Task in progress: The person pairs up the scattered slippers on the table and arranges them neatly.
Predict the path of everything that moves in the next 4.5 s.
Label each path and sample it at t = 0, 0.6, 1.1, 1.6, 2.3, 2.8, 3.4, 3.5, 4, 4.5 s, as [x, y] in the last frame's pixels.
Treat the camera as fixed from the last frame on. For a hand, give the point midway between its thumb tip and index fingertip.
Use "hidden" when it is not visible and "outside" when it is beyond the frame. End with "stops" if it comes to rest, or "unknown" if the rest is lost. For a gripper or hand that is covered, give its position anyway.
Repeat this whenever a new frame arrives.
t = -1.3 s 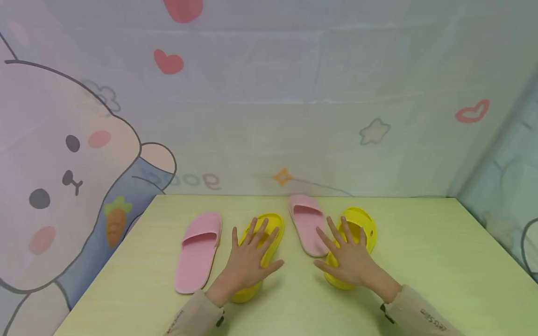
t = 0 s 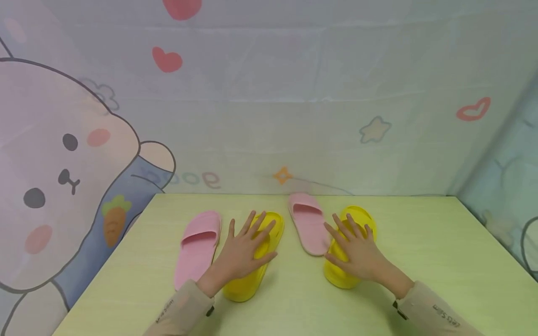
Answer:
yellow slipper: [254, 257] [254, 257] [254, 257] [254, 257] [254, 257] [254, 257] [254, 257] [255, 258] [258, 262] [262, 269]
yellow slipper: [351, 246] [351, 246] [351, 246] [351, 246] [351, 246] [351, 246] [351, 247] [351, 249] [353, 251] [359, 255]
right hand: [320, 235] [325, 230] [329, 224] [332, 219] [341, 213] [342, 215] [343, 216] [343, 216] [345, 219] [349, 222]

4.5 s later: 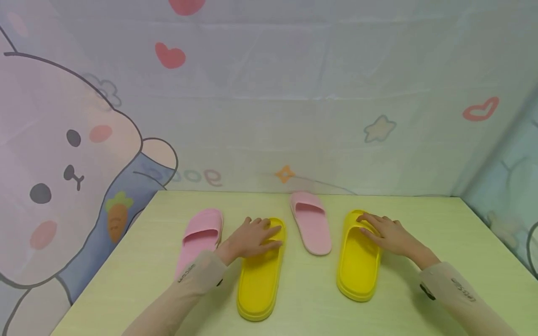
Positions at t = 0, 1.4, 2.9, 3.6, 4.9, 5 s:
yellow slipper: [262, 267] [272, 268] [336, 272] [361, 277] stops
yellow slipper: [360, 255] [362, 257] [399, 269] [410, 273] stops
left hand: [278, 232] [281, 233] [342, 237] [366, 241] [370, 315] [368, 319]
right hand: [351, 222] [358, 226] [388, 235] [399, 237] [408, 290] [409, 296]

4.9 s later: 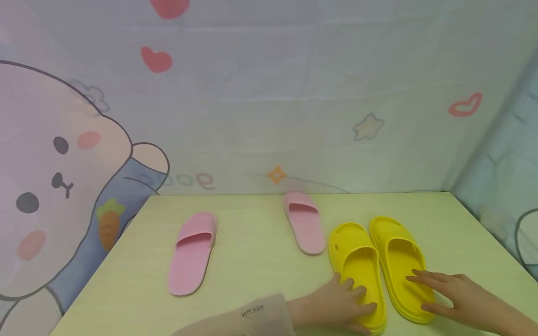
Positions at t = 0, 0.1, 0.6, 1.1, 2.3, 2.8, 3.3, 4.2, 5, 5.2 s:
yellow slipper: [358, 275] [358, 275] [357, 275] [354, 267] [346, 250] [344, 246] stops
yellow slipper: [402, 267] [402, 267] [402, 267] [401, 266] [386, 249] [383, 246] stops
left hand: [363, 312] [362, 316] [359, 315] [356, 302] [347, 281] [346, 275] [331, 272] [249, 256] [207, 263] [198, 272]
right hand: [401, 285] [401, 291] [398, 301] [396, 302] [383, 277] [380, 273] [366, 263] [328, 248] [306, 240] [303, 242]

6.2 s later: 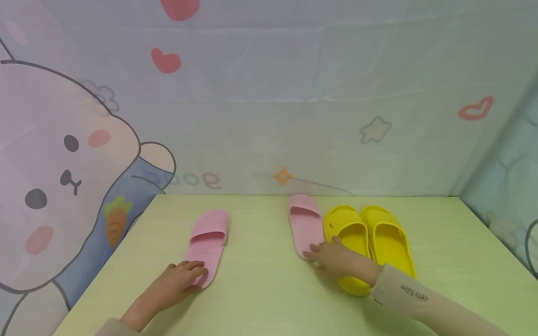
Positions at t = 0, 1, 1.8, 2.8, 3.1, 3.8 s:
pink slipper: [207, 249] [243, 245] [245, 244] [264, 244] stops
pink slipper: [307, 228] [306, 235] [307, 236] [308, 244] stops
left hand: [207, 273] [242, 269] [245, 267] [263, 268] stops
right hand: [305, 255] [304, 266] [301, 255] [303, 270] stops

